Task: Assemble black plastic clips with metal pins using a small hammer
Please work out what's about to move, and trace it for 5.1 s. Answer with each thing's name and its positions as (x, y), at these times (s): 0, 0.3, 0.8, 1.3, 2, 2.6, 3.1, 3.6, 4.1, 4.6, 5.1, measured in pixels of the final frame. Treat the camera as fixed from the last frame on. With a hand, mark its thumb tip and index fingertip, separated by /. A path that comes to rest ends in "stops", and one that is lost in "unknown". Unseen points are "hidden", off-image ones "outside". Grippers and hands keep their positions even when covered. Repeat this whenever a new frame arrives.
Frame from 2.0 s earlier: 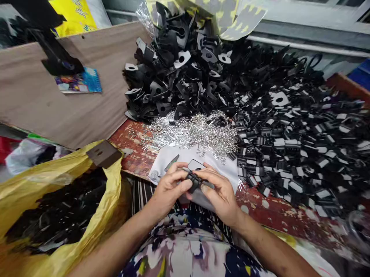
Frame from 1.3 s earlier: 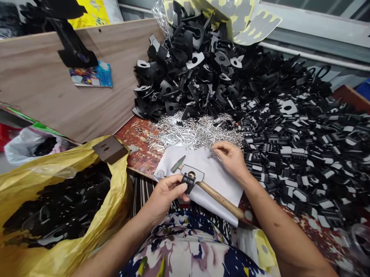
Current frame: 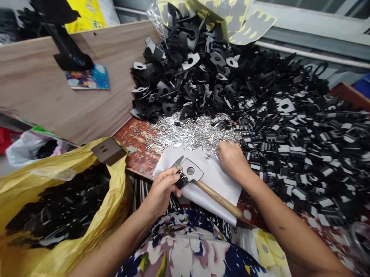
small wooden-handled hammer: (207, 190) (207, 190) (207, 190) (207, 190) (198, 180) (199, 178) (191, 177) (194, 175) (190, 158) stops
black plastic clip plate with hole: (189, 172) (189, 168) (189, 169) (189, 169) (171, 194) (170, 194) (145, 185) hidden hidden hidden hidden
black plastic clip plate with hole: hidden hidden hidden hidden hidden hidden hidden hidden hidden (192, 158) (203, 167)
left hand: (182, 175)/(183, 182) (179, 164)/(183, 175) (183, 169)/(185, 175) (185, 170)/(180, 178) (163, 181)/(168, 182) (162, 179)/(171, 185) (132, 182)/(140, 180) (92, 191)/(96, 194) (164, 178)/(162, 188) (196, 163)/(193, 153) (204, 166)/(202, 164)
right hand: (222, 150)/(218, 152) (216, 169)/(205, 168) (193, 179)/(185, 181) (182, 184)/(179, 191) (209, 189)/(210, 186) (214, 193)/(205, 177) (204, 184)/(197, 174) (203, 185)/(199, 179) (223, 104)/(223, 100) (198, 173)/(197, 166) (211, 189)/(200, 176)

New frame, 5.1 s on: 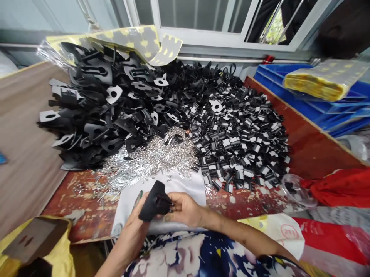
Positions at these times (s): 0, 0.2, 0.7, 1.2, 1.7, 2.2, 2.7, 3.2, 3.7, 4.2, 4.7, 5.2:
small wooden-handled hammer: (139, 199) (139, 199) (139, 199) (139, 199) (139, 199) (139, 199) (139, 199) (139, 199) (139, 199) (143, 202) (146, 206) (149, 209)
black plastic clip plate with hole: (156, 202) (160, 200) (144, 196) (159, 203) (157, 194) (134, 219) (114, 212) (139, 214) (114, 218) (117, 213) (128, 200) (115, 246)
small black plastic clip lever: hidden hidden hidden (193, 166) (158, 200) (133, 222) (119, 224) (113, 229) (106, 235) hidden hidden hidden
left hand: (153, 203)/(158, 195) (157, 211)/(158, 198) (136, 203)/(139, 199) (155, 209)/(156, 213) (156, 203)/(160, 204) (130, 225)/(136, 226) (121, 230)/(123, 227) (146, 230)/(141, 240) (107, 230)/(105, 241) (111, 212)/(122, 216) (119, 209)/(124, 214) (104, 242)/(109, 233)
right hand: (163, 226)/(157, 210) (161, 233)/(157, 215) (205, 164)/(199, 159) (196, 167)/(191, 164) (165, 191)/(155, 192) (143, 209)/(134, 212) (140, 182)/(143, 186) (144, 228)/(149, 226) (148, 185)/(148, 191) (122, 216)/(123, 221) (124, 222)/(122, 231) (150, 212)/(147, 212)

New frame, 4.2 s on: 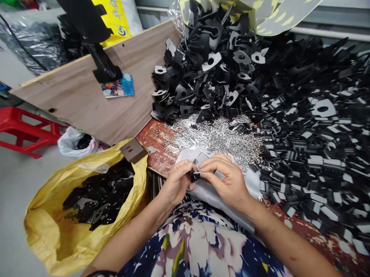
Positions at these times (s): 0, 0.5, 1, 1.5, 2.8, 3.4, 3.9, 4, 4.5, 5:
small wooden-handled hammer: (228, 187) (215, 182) (205, 178) (219, 179) (218, 193) stops
black plastic clip plate with hole: (197, 167) (203, 162) (181, 188) (187, 191) hidden hidden hidden hidden hidden hidden
black plastic clip plate with hole: hidden hidden hidden hidden hidden (234, 203) (222, 188) (218, 187) (208, 179) (228, 181)
small black plastic clip lever: hidden hidden hidden hidden hidden hidden hidden hidden (238, 182) (236, 170)
left hand: (193, 164)/(195, 171) (196, 165)/(195, 170) (177, 181)/(177, 176) (181, 180)/(189, 184) (165, 185)/(163, 185) (223, 180)/(224, 178) (211, 179)/(212, 182) (209, 179)/(209, 181) (202, 183)/(203, 181) (227, 190)/(221, 193)
right hand: (202, 171)/(202, 176) (199, 177)/(195, 182) (207, 181)/(205, 179) (232, 192)/(222, 177) (258, 118)/(254, 116) (245, 189)/(237, 194) (290, 162)/(278, 156) (290, 161)/(280, 160) (246, 183)/(235, 177) (241, 173)/(236, 171)

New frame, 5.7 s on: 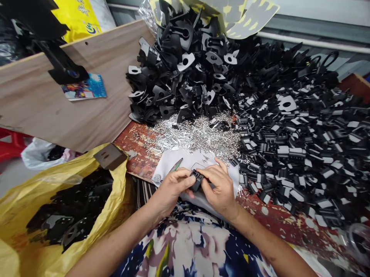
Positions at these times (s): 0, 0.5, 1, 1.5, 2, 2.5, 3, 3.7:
black plastic clip plate with hole: (197, 175) (176, 168) (162, 165) (183, 173) (162, 165) (164, 163) (164, 165) (163, 170)
small black plastic clip lever: (197, 180) (176, 175) (162, 173) (159, 174) (155, 176) hidden hidden hidden
left hand: (198, 177)/(198, 184) (174, 177)/(177, 179) (163, 176)/(165, 178) (184, 189)/(185, 192) (162, 173)/(158, 181) (151, 161)/(159, 169) (163, 163)/(169, 169) (165, 177)/(160, 171)
right hand: (204, 176)/(195, 173) (188, 162)/(182, 161) (188, 143)/(189, 146) (185, 195)/(187, 183) (185, 150)/(181, 154) (190, 155)/(188, 157) (171, 168)/(173, 172) (174, 171)/(172, 175)

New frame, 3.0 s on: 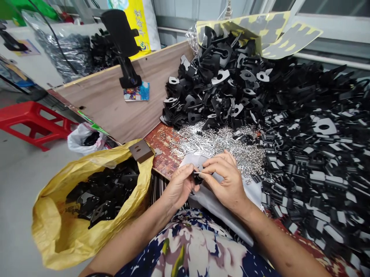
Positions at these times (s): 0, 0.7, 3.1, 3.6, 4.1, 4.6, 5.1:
black plastic clip plate with hole: hidden hidden hidden (230, 145) (214, 185) (222, 184) (232, 180)
small black plastic clip lever: hidden hidden hidden hidden hidden (285, 170) (231, 186)
left hand: (195, 165)/(197, 172) (195, 178)/(189, 173) unknown
right hand: (202, 172)/(203, 175) (203, 174)/(200, 178) (233, 148)/(229, 148) (245, 154)/(236, 152) (315, 162)/(325, 163) (293, 174)/(283, 166) (238, 185)/(229, 178)

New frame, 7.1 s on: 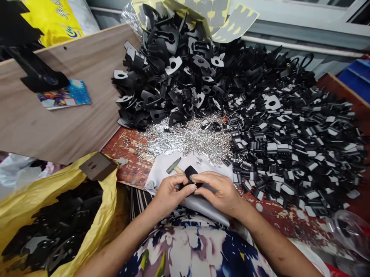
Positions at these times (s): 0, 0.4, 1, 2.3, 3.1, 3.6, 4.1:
small wooden-handled hammer: (179, 171) (179, 171) (179, 171) hidden (194, 183) (192, 190) (183, 183)
black plastic clip plate with hole: (190, 175) (184, 175) (176, 172) (181, 164) (165, 201) (162, 202) (152, 192)
left hand: (196, 185)/(185, 195) (189, 184)/(178, 193) (173, 179)/(170, 186) unknown
right hand: (197, 190)/(191, 178) (192, 185)/(184, 176) (198, 158)/(199, 161) (168, 180)/(167, 188) (203, 189)/(195, 178) (202, 198)/(188, 184) (188, 194)/(186, 185)

